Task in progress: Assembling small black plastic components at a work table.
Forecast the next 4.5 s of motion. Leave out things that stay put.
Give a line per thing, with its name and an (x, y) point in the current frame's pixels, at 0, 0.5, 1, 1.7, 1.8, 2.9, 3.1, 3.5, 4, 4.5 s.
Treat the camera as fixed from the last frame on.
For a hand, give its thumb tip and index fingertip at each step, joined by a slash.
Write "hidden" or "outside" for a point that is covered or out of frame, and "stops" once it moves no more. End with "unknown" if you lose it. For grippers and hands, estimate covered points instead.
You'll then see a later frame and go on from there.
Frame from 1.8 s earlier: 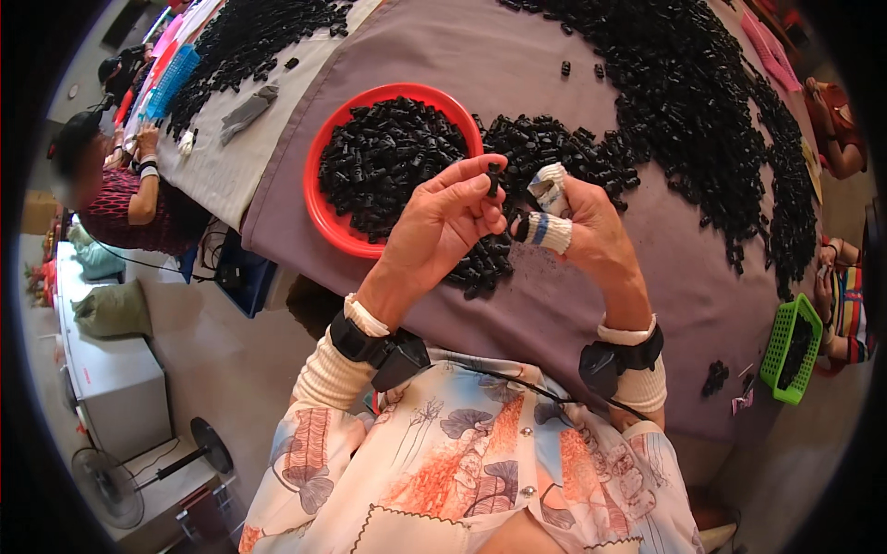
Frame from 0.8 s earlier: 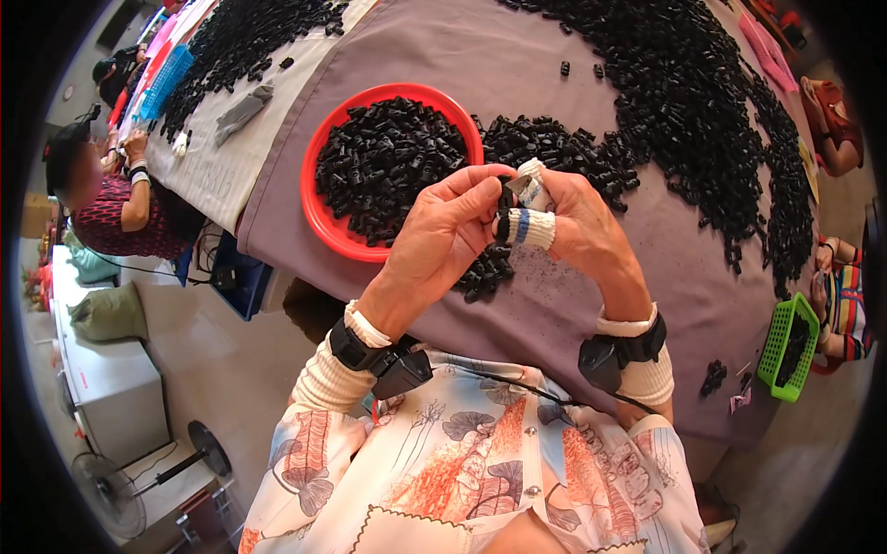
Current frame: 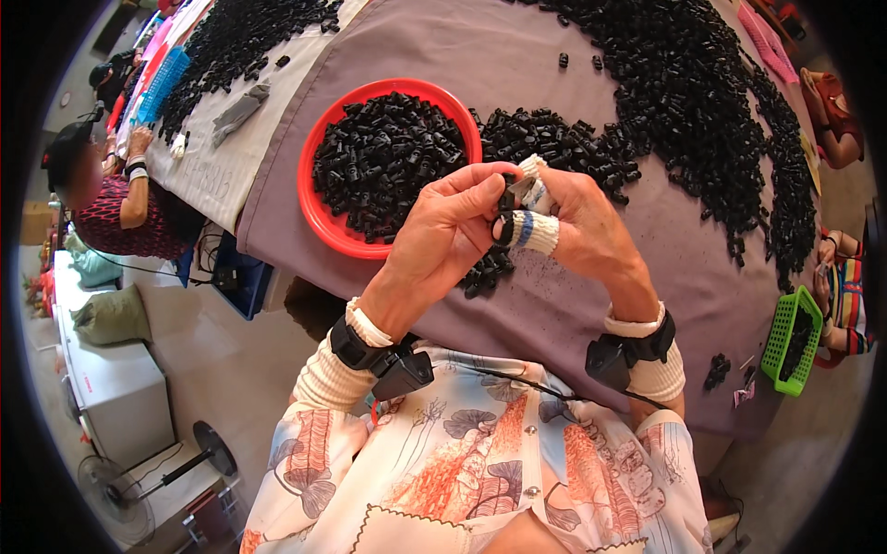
small metal trimming blade: (520, 187) (518, 187) (517, 188) (519, 189) (519, 189) (547, 160) (551, 161) (503, 182) (506, 187) (508, 193)
small black plastic piece: (506, 199) (507, 203) (506, 203) (508, 204) (508, 204) (465, 178) (453, 176) (490, 196) (495, 202) (497, 209)
left hand: (491, 175)/(516, 168) (492, 178)/(513, 171) (489, 180)/(510, 173) (494, 180)/(513, 173) (494, 180)/(512, 173) (458, 165)/(469, 152) (435, 164)/(449, 152) (471, 171)/(494, 166) (483, 176)/(500, 172) (485, 181)/(503, 178)
right hand: (499, 228)/(522, 207) (498, 233)/(522, 210) (496, 229)/(518, 210) (497, 233)/(518, 212) (497, 233)/(518, 211) (521, 196)/(534, 181) (528, 191)/(536, 177) (483, 225)/(505, 205) (485, 229)/(507, 209) (492, 229)/(504, 212)

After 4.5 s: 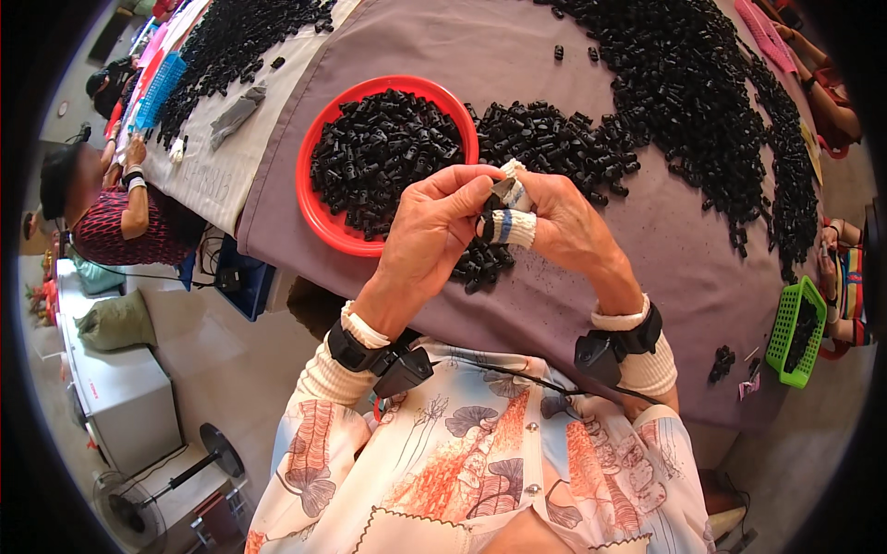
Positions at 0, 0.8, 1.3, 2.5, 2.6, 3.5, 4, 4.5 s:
small metal trimming blade: (503, 187) (509, 183) (521, 188) (584, 192) (579, 192) (546, 182) (529, 171) (525, 172)
small black plastic piece: (492, 204) (498, 198) (477, 182) hidden hidden hidden hidden hidden
small black plastic piece: hidden hidden hidden (532, 190) (533, 196) (519, 191) stops
left hand: (479, 175)/(498, 172) (483, 177)/(503, 172) (458, 163)/(471, 156) (519, 184)/(535, 171) (517, 187)/(535, 174) (494, 171)/(524, 162) (499, 161)/(525, 156) (499, 160)/(522, 155)
right hand: (488, 224)/(500, 207) (488, 229)/(511, 210) (501, 226)/(516, 204) (569, 221)/(566, 183) (564, 223)/(560, 181) (525, 230)/(538, 203) (512, 219)/(530, 189) (507, 212)/(524, 191)

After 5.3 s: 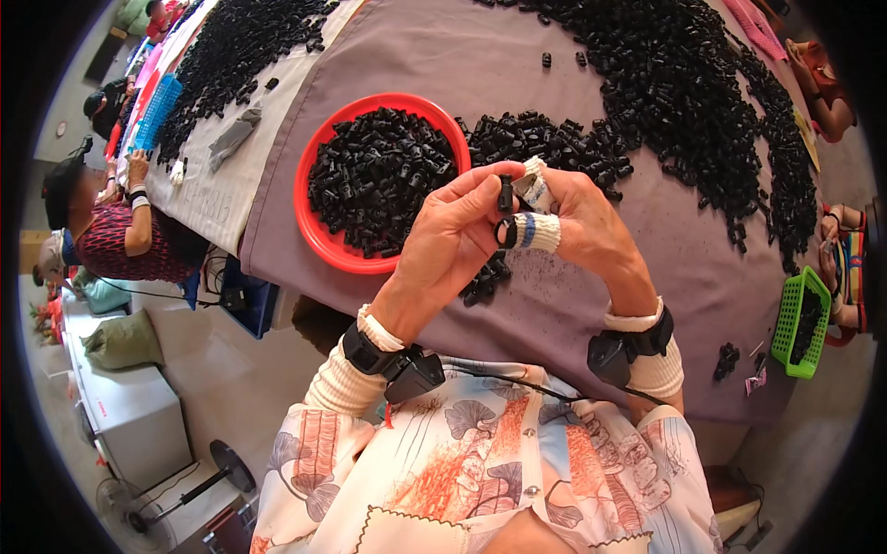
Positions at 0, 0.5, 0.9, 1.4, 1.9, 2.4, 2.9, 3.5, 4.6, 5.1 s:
small metal trimming blade: (521, 184) (520, 191) (535, 181) (523, 188) (524, 189) (512, 204) (534, 181) (566, 170) (517, 181) (502, 178)
small black plastic piece: (506, 195) (509, 208) (512, 199) (502, 214) (503, 207) (506, 201) (483, 185) hidden hidden hidden
small black plastic piece: hidden hidden hidden hidden hidden hidden hidden (516, 221) (482, 190) (483, 193)
left hand: (484, 177)/(517, 166) (493, 183)/(518, 176) (492, 181)/(520, 175) (498, 191)/(510, 184) (489, 189)/(509, 181) (494, 183)/(514, 178) (464, 174)/(484, 158) (397, 172)/(386, 153) (460, 172)/(485, 160) (462, 178)/(484, 165)
right hand: (499, 232)/(521, 209) (501, 236)/(518, 211) (506, 225)/(526, 204) (499, 232)/(518, 209) (500, 235)/(517, 213) (502, 243)/(517, 222) (518, 212)/(527, 204) (547, 191)/(555, 192) (497, 221)/(515, 204) (485, 224)/(504, 201)

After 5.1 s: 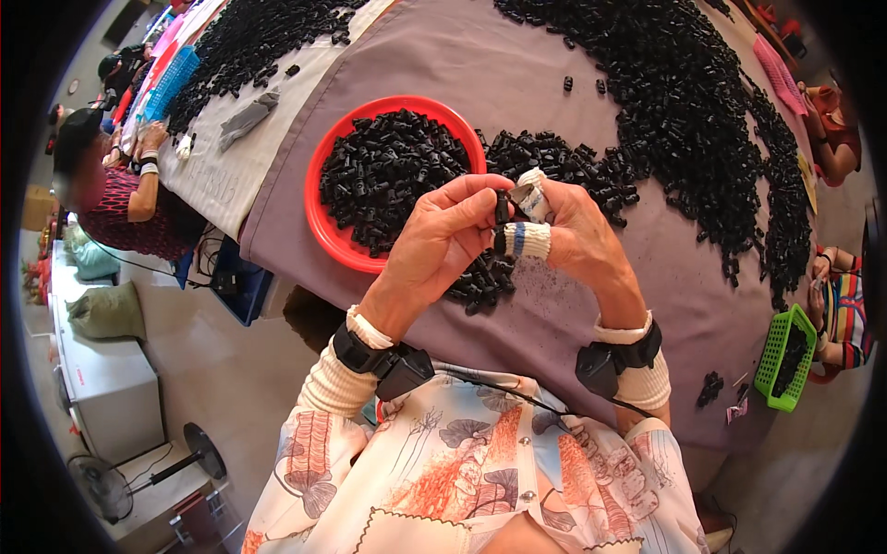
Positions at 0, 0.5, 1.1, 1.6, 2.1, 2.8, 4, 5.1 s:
small metal trimming blade: (520, 194) (531, 190) (530, 201) (530, 202) (540, 201) (538, 208) (521, 207) (521, 211)
small black plastic piece: (502, 206) (512, 208) (519, 215) (520, 217) (524, 215) (521, 212) (511, 223) (510, 225)
left hand: (484, 190)/(505, 180) (501, 193)/(515, 183) (506, 191)/(528, 184) (508, 192)/(527, 188) (512, 193)/(534, 190) (508, 196)/(527, 191) (501, 195)/(520, 197) (501, 197)/(519, 200)
right hand: (500, 236)/(518, 216) (512, 232)/(528, 215) (513, 241)/(528, 224) (509, 240)/(532, 225) (516, 239)/(534, 224) (512, 246)/(533, 232) (503, 250)/(524, 228) (503, 248)/(523, 232)

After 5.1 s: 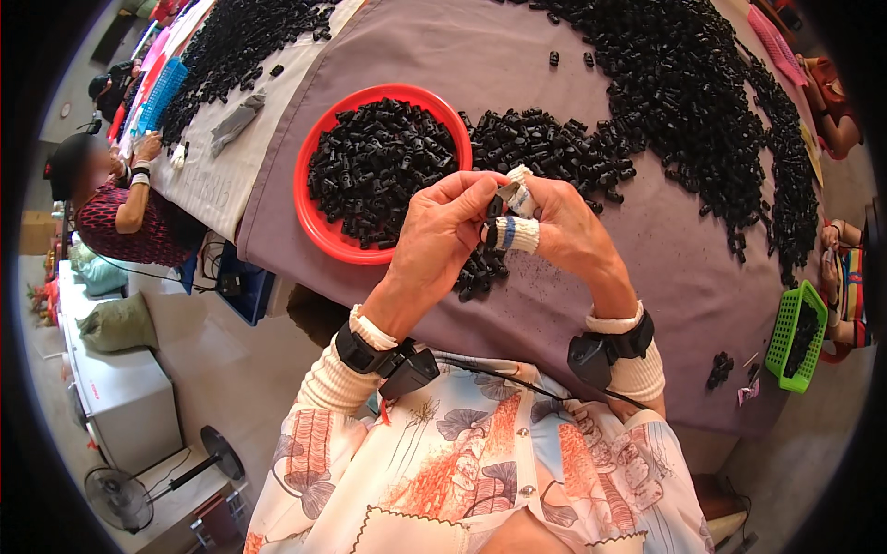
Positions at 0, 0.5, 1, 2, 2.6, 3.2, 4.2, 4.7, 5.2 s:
small metal trimming blade: (507, 191) (580, 154) (602, 172) (551, 166) (542, 156) (532, 165) (555, 170) (551, 168) (545, 163)
small black plastic piece: (495, 206) (397, 165) hidden hidden hidden hidden hidden hidden hidden
small black plastic piece: hidden hidden hidden (527, 185) (512, 164) (507, 177) (512, 169) (517, 179) (513, 180)
left hand: (483, 178)/(503, 180) (386, 163)/(391, 154) (498, 240)/(493, 227) (520, 184)/(521, 167) (496, 164)/(509, 139) (487, 170)/(510, 142) (487, 154)/(514, 144) stops
right hand: (490, 231)/(512, 213) (574, 180)/(564, 176) (600, 190)/(589, 190) (545, 193)/(533, 184) (515, 191)/(522, 169) (504, 211)/(518, 188) (526, 194)/(532, 164) (523, 196)/(526, 177) (520, 197)/(521, 181)

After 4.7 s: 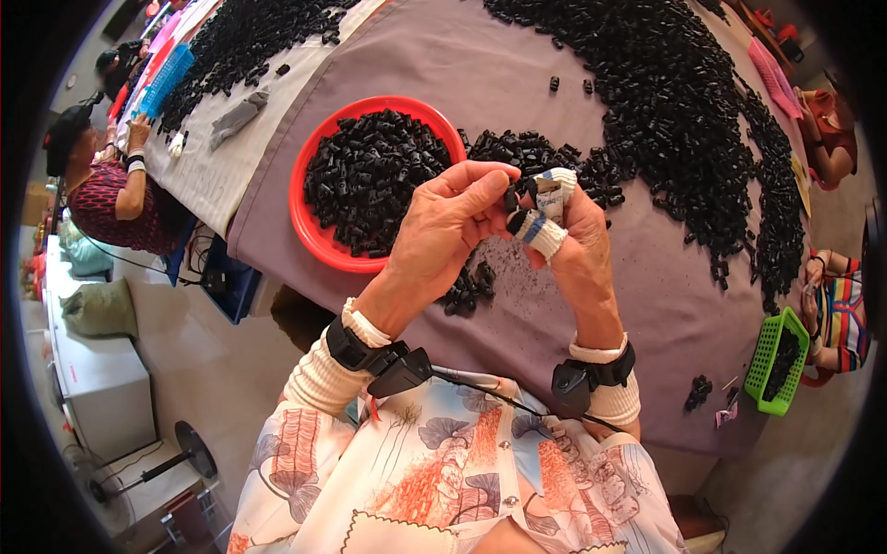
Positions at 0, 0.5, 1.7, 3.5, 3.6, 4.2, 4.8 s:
small metal trimming blade: (545, 191) (539, 185) (512, 194) (515, 207) (516, 209) (514, 203) (514, 210)
small black plastic piece: (511, 199) (508, 200) (497, 211) (502, 221) stops
left hand: (489, 173)/(511, 172) (488, 179)/(508, 172) (479, 183)/(506, 178) (493, 195)/(512, 190) stops
right hand: (515, 216)/(520, 198) (512, 217)/(515, 202) (486, 236)/(509, 215) (494, 243)/(511, 227) (495, 240)/(512, 227) stops

